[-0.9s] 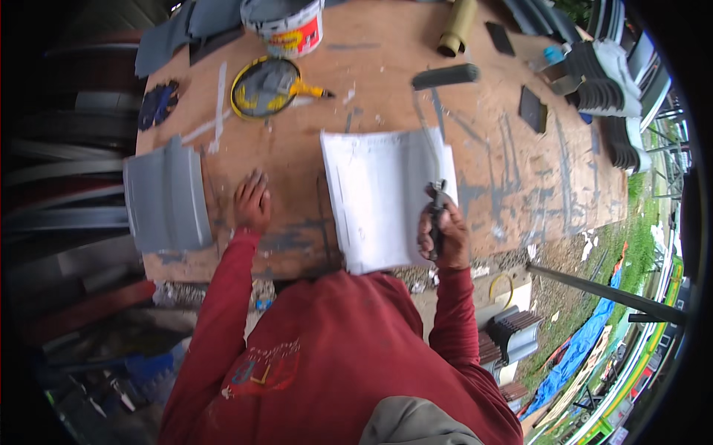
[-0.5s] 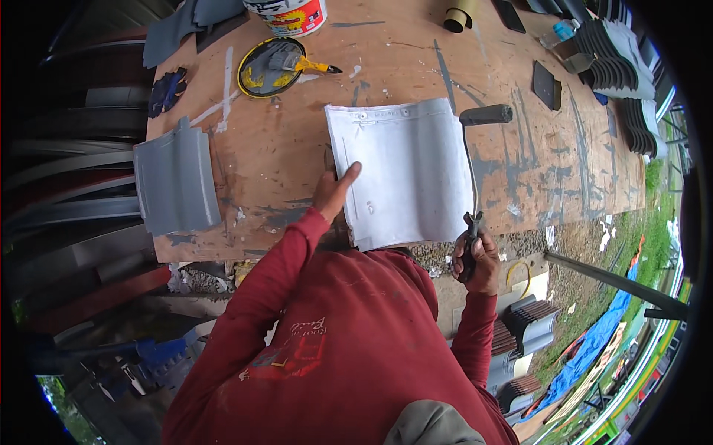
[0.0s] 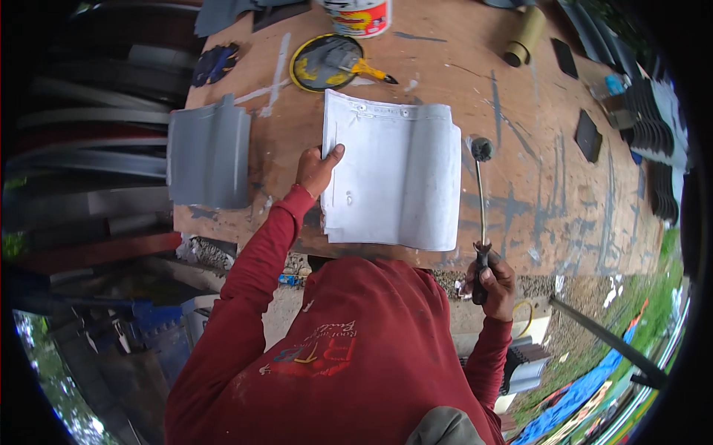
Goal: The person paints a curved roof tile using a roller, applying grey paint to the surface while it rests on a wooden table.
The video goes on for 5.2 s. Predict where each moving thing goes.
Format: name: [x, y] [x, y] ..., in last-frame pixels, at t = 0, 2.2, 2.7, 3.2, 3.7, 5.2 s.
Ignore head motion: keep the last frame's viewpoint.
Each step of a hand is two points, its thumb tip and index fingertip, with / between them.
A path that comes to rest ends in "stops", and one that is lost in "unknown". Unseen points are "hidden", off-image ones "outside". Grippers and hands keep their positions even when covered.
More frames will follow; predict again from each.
small paint roller with black handle: [481, 206] [338, 173] [335, 173] [391, 178] [401, 189] [343, 214]
curved white and grey roof tile: [392, 172] [353, 169] stops
left hand: [342, 144]/[333, 162] [226, 228]/[234, 237] stops
right hand: [486, 270]/[475, 247] [388, 188]/[383, 183] [384, 182]/[377, 179] [441, 186]/[436, 185] [451, 200]/[445, 198] [385, 246]/[382, 238]

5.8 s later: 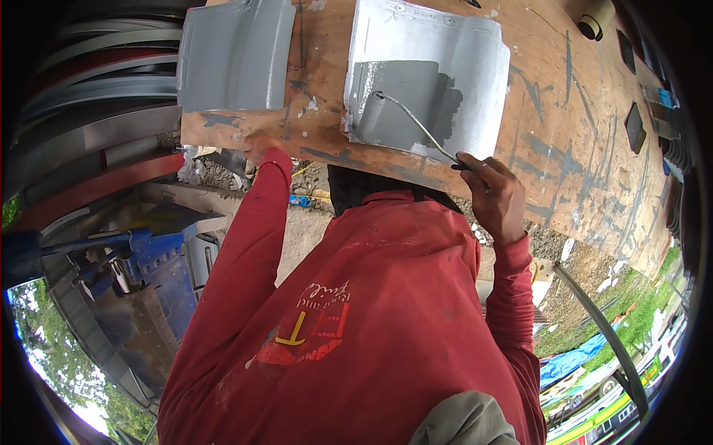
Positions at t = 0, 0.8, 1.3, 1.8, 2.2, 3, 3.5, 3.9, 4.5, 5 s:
small paint roller with black handle: [416, 121] [430, 124] [422, 115] [447, 118] [405, 119] [421, 125] [435, 134] [472, 139] [484, 143] [442, 94]
right hand: [469, 172]/[464, 157] [482, 172]/[474, 161] [473, 150]/[465, 143] [497, 144]/[489, 141] [463, 162]/[456, 149] [469, 171]/[463, 160] [481, 161]/[474, 158] [520, 174]/[513, 172] [536, 186]/[530, 180] [492, 121]/[485, 119]

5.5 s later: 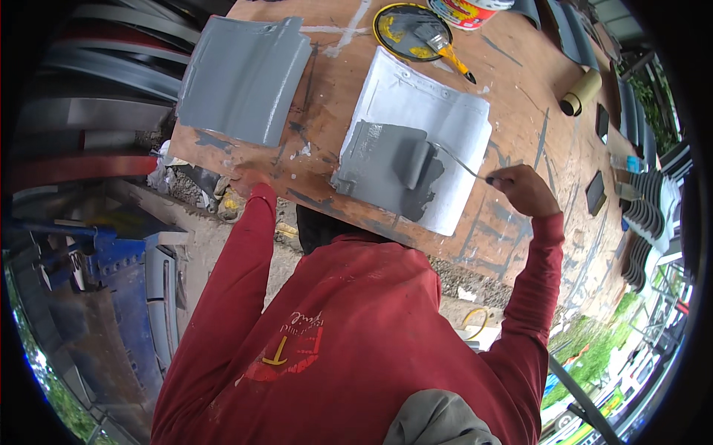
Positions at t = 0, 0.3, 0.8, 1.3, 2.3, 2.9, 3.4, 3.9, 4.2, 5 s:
small paint roller with black handle: [455, 159] [406, 123] [445, 129] [477, 131] [450, 104] [434, 94] [429, 86] [480, 108] [426, 66] [461, 94]
right hand: [493, 181]/[489, 176] [455, 154]/[449, 150] [488, 149]/[486, 145] [516, 149]/[515, 147] [493, 122]/[494, 123] [483, 113]/[486, 116] [478, 101]/[475, 105] [517, 119]/[516, 125] [474, 85]/[475, 93] [505, 109]/[506, 116]

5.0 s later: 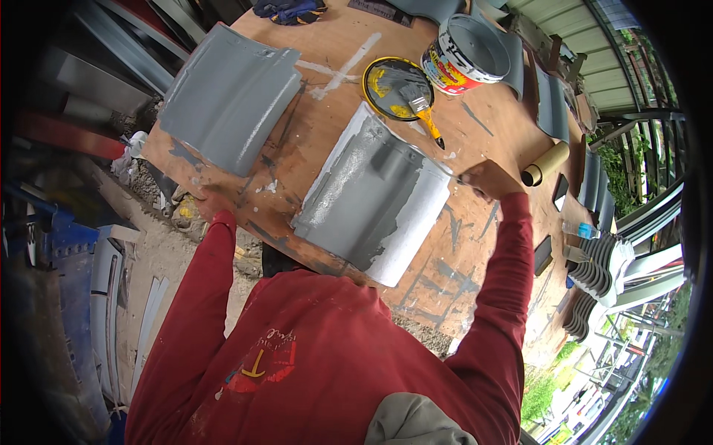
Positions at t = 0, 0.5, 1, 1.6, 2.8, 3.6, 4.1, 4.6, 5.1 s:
small paint roller with black handle: [428, 157] [398, 140] [437, 181] [353, 146] [393, 164] [341, 166] [336, 170] [327, 186] [324, 194]
left hand: [199, 186]/[196, 197] [198, 185]/[194, 197] [196, 186]/[194, 195] [193, 181]/[191, 193] [197, 180]/[197, 193] [194, 182]/[195, 192] [192, 182]/[191, 191] [190, 182]/[191, 191] [191, 178]/[190, 184]
right hand: [466, 177]/[466, 183] [435, 170]/[434, 172] [467, 207]/[462, 205] [352, 190]/[346, 184] [384, 220]/[400, 191] [335, 218]/[348, 195] [333, 219]/[346, 197] [332, 244]/[341, 219] [325, 255]/[331, 231]

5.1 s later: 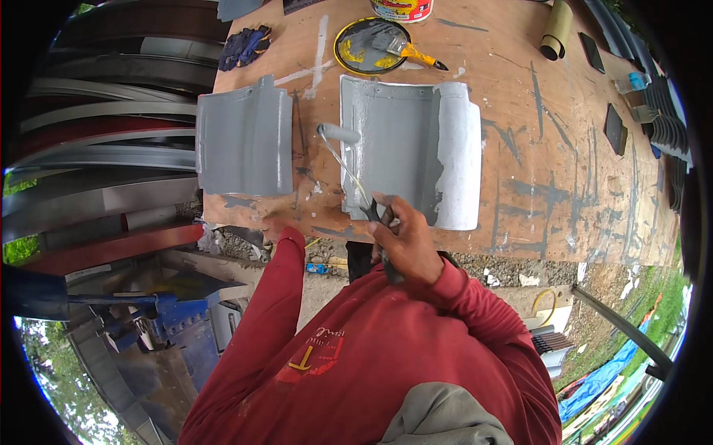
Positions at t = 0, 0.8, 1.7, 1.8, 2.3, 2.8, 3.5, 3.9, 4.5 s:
small paint roller with black handle: [345, 169] [358, 175] [420, 145] [408, 127] [372, 184] [379, 195] [398, 199] [389, 201] [393, 224]
right hand: [372, 223]/[372, 199] [374, 236]/[376, 217] [409, 215]/[402, 193] [399, 184]/[390, 172] [380, 226]/[378, 221] [396, 241]/[391, 243] [420, 247]/[417, 234] [411, 248]/[413, 233] [418, 267]/[417, 249]

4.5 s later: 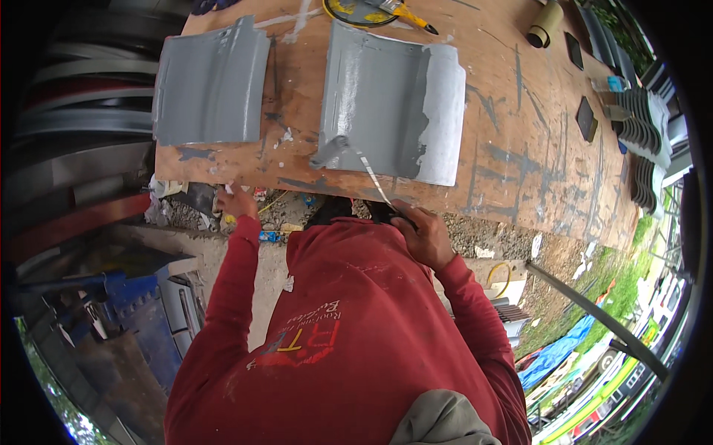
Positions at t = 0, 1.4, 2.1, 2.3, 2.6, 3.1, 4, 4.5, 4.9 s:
small paint roller with black handle: [372, 176] [460, 147] [442, 51] [429, 49] [485, 59] [444, 78] [467, 83] [452, 78] [447, 72]
left hand: [231, 177]/[224, 185] [307, 125]/[319, 124] [309, 123]/[326, 127] [319, 126]/[332, 128] [318, 124]/[334, 125] [316, 126]/[329, 124] stops
right hand: [399, 222]/[397, 204] [451, 190]/[449, 181] [480, 90]/[474, 77] [464, 88]/[458, 75] [514, 101]/[508, 82] [486, 78]/[483, 72] [512, 78]/[510, 77] [499, 79]/[497, 79] [497, 75]/[495, 76]

